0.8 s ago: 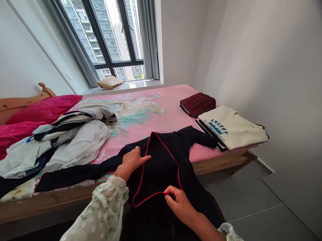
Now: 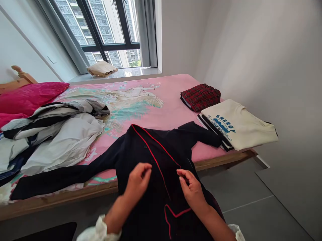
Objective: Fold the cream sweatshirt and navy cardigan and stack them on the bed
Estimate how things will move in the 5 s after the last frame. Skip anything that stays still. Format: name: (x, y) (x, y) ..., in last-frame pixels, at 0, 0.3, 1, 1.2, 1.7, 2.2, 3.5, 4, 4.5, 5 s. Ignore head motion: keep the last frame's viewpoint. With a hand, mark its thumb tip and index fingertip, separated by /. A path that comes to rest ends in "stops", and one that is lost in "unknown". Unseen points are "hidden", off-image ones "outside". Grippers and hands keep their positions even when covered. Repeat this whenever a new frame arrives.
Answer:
navy cardigan with red trim: (158, 175) (157, 179) (157, 183) (157, 182) (158, 181) (158, 179) (157, 181) (159, 182) stops
left hand: (151, 170)/(153, 167) (178, 213)/(176, 199) (174, 215)/(176, 215) (158, 193)/(161, 190) (160, 176)/(159, 179) (156, 171)/(157, 173) (166, 198)/(167, 190) (158, 188)/(161, 182) (158, 182)/(161, 184) (158, 184)/(160, 185)
right hand: (181, 177)/(177, 171) (178, 168)/(173, 163) (170, 183)/(164, 179) (165, 184)/(161, 184) (162, 180)/(163, 183) (169, 196)/(167, 197) (166, 167)/(168, 163) (169, 186)/(167, 185) (167, 183)/(165, 184) (166, 182)/(163, 183)

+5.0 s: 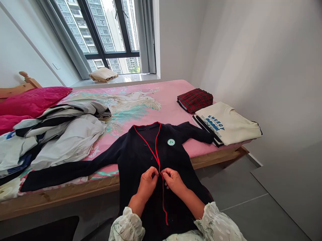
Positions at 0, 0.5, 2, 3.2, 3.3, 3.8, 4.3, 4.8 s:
navy cardigan with red trim: (157, 174) (157, 175) (155, 168) (153, 172) stops
left hand: (156, 175)/(158, 176) (158, 174)/(155, 175) (152, 159)/(155, 154) (149, 162)/(149, 159) (149, 161)/(149, 159) (148, 161)/(149, 158) (148, 162)/(150, 155) (148, 162)/(150, 155)
right hand: (163, 174)/(161, 175) (162, 177)/(161, 178) (157, 159)/(159, 157) (155, 155)/(154, 160) (155, 156)/(153, 161) (153, 161)/(153, 161) stops

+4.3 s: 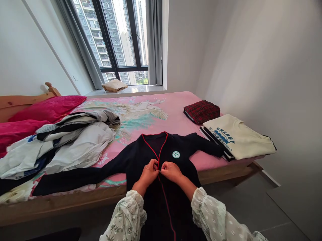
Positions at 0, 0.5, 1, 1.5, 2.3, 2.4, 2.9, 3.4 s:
navy cardigan with red trim: (162, 182) (161, 182) (161, 181) (160, 173) (159, 167) stops
left hand: (157, 171)/(158, 165) (157, 171)/(158, 165) (160, 169)/(158, 163) (153, 157)/(155, 152) (156, 154)/(155, 154) (157, 154)/(155, 153) (155, 155)/(153, 152) (157, 152)/(154, 151)
right hand: (163, 170)/(163, 171) (162, 172)/(161, 171) (161, 157)/(162, 161) (163, 156)/(162, 157) (160, 154)/(158, 155) (158, 155)/(158, 155) (158, 155)/(158, 156) (159, 151)/(158, 153)

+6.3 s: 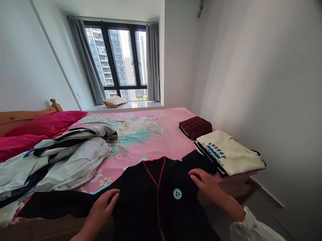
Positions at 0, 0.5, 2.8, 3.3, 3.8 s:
navy cardigan with red trim: (158, 199) (159, 193) (154, 158) stops
right hand: (193, 176)/(190, 176) (178, 162)/(176, 160) (214, 163)/(213, 164) (191, 167)/(191, 172) (202, 174)/(202, 179)

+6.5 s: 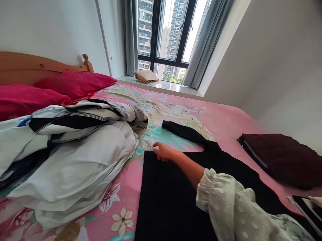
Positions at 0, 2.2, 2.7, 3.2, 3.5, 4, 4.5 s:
navy cardigan with red trim: (199, 187) (199, 189) (206, 195) (191, 187) (189, 184) stops
right hand: (155, 152)/(155, 150) (230, 166)/(228, 157) outside outside (289, 235)/(276, 209) (266, 227)/(264, 206) unknown

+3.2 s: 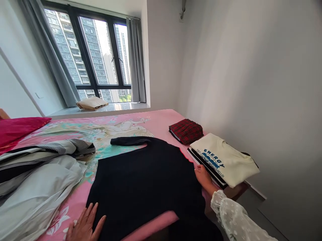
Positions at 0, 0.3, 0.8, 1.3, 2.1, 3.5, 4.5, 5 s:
navy cardigan with red trim: (147, 182) (148, 182) (148, 182) (148, 182) (148, 182) hidden (152, 164) (151, 160)
left hand: (100, 226)/(101, 212) (102, 221)/(96, 206) (117, 198)/(109, 196) (145, 177)/(139, 168) (133, 168)/(128, 162) unknown
right hand: (196, 169)/(196, 166) (172, 172)/(170, 164) (174, 176)/(175, 166) unknown

